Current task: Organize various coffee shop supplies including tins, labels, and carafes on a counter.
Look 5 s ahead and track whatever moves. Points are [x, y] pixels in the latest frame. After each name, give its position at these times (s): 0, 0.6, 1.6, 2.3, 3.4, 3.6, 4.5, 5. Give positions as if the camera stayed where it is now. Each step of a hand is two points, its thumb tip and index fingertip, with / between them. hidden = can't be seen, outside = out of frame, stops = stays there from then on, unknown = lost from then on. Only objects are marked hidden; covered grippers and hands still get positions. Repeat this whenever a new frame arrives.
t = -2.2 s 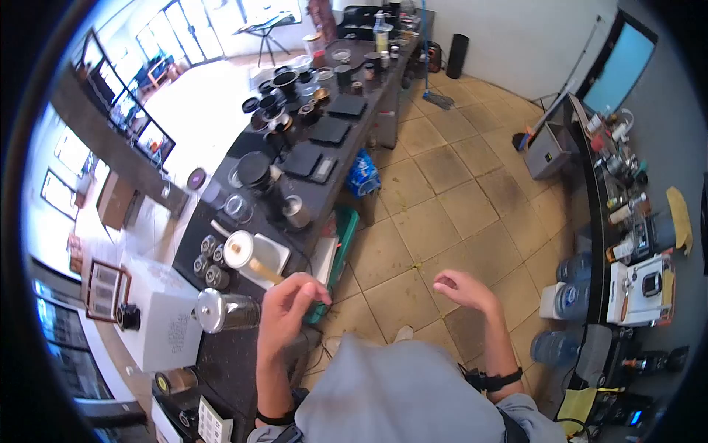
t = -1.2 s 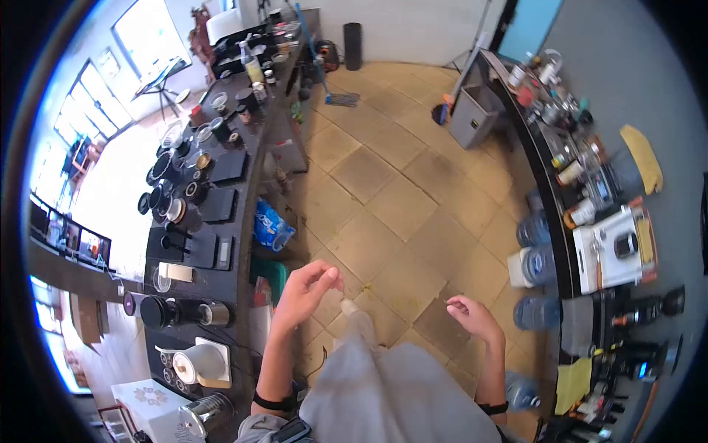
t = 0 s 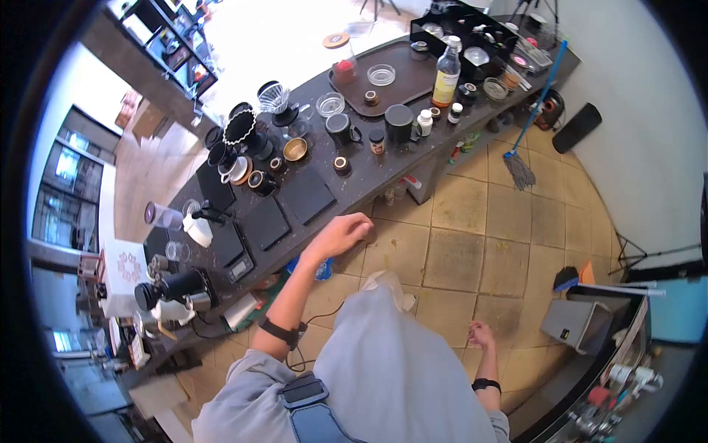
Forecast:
gray ceramic cup: [419, 50] [419, 50] [419, 50] [418, 49] [360, 31] [344, 64] [440, 264] [395, 394]
dark glossy ceramic cup: [466, 94] [466, 94] [467, 92] [466, 96] [474, 83] [489, 78] [495, 168] [437, 257]
left hand: [369, 226]/[369, 226] [366, 252]/[370, 255] [394, 35]/[394, 41] [423, 44]/[422, 33] [374, 16]/[352, 12] [357, 41]/[328, 47] [471, 258]/[428, 259] [415, 413]/[379, 418]
right hand: [468, 324]/[468, 321] [516, 225]/[516, 227] [472, 95]/[468, 75] [470, 98]/[464, 80] [471, 83]/[472, 68] [484, 78]/[487, 67] [500, 170]/[487, 151] [445, 275]/[423, 247]

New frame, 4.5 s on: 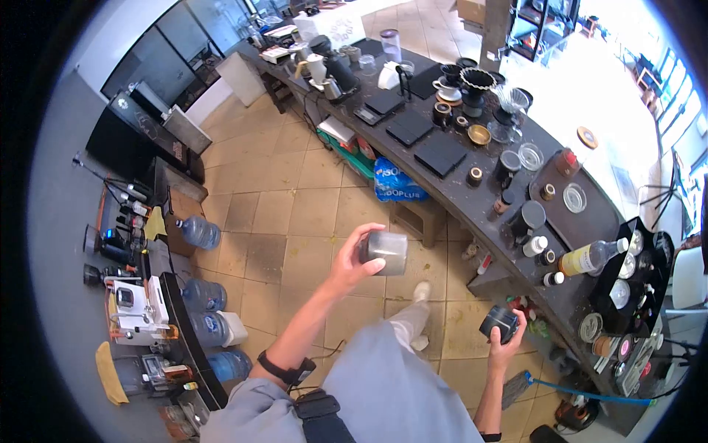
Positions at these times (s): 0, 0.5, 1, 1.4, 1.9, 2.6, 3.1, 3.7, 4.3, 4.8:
gray ceramic cup: [384, 253] [267, 232] [198, 198] [208, 147] [228, 84] [287, 18] [335, 19] [360, 32] [365, 46] [366, 52]
dark glossy ceramic cup: [499, 324] [424, 254] [326, 186] [310, 130] [320, 75] [323, 14] [362, 20] [382, 46] [381, 59] [380, 65]
left hand: [384, 262]/[382, 225] [248, 235]/[247, 212] [182, 195]/[184, 185] [197, 140]/[195, 133] [222, 78]/[221, 73] [276, 18]/[280, 9] [325, 18]/[328, 9] [347, 30]/[355, 20] [355, 42]/[363, 33] [358, 47]/[365, 40]
right hand: [495, 325]/[516, 310] [373, 254]/[397, 230] [264, 177]/[279, 157] [256, 107]/[275, 102] [261, 49]/[287, 39] [277, 10]/[292, 1] [329, 12]/[342, 3] [353, 33]/[365, 24] [356, 45]/[369, 37] [359, 49]/[370, 42]

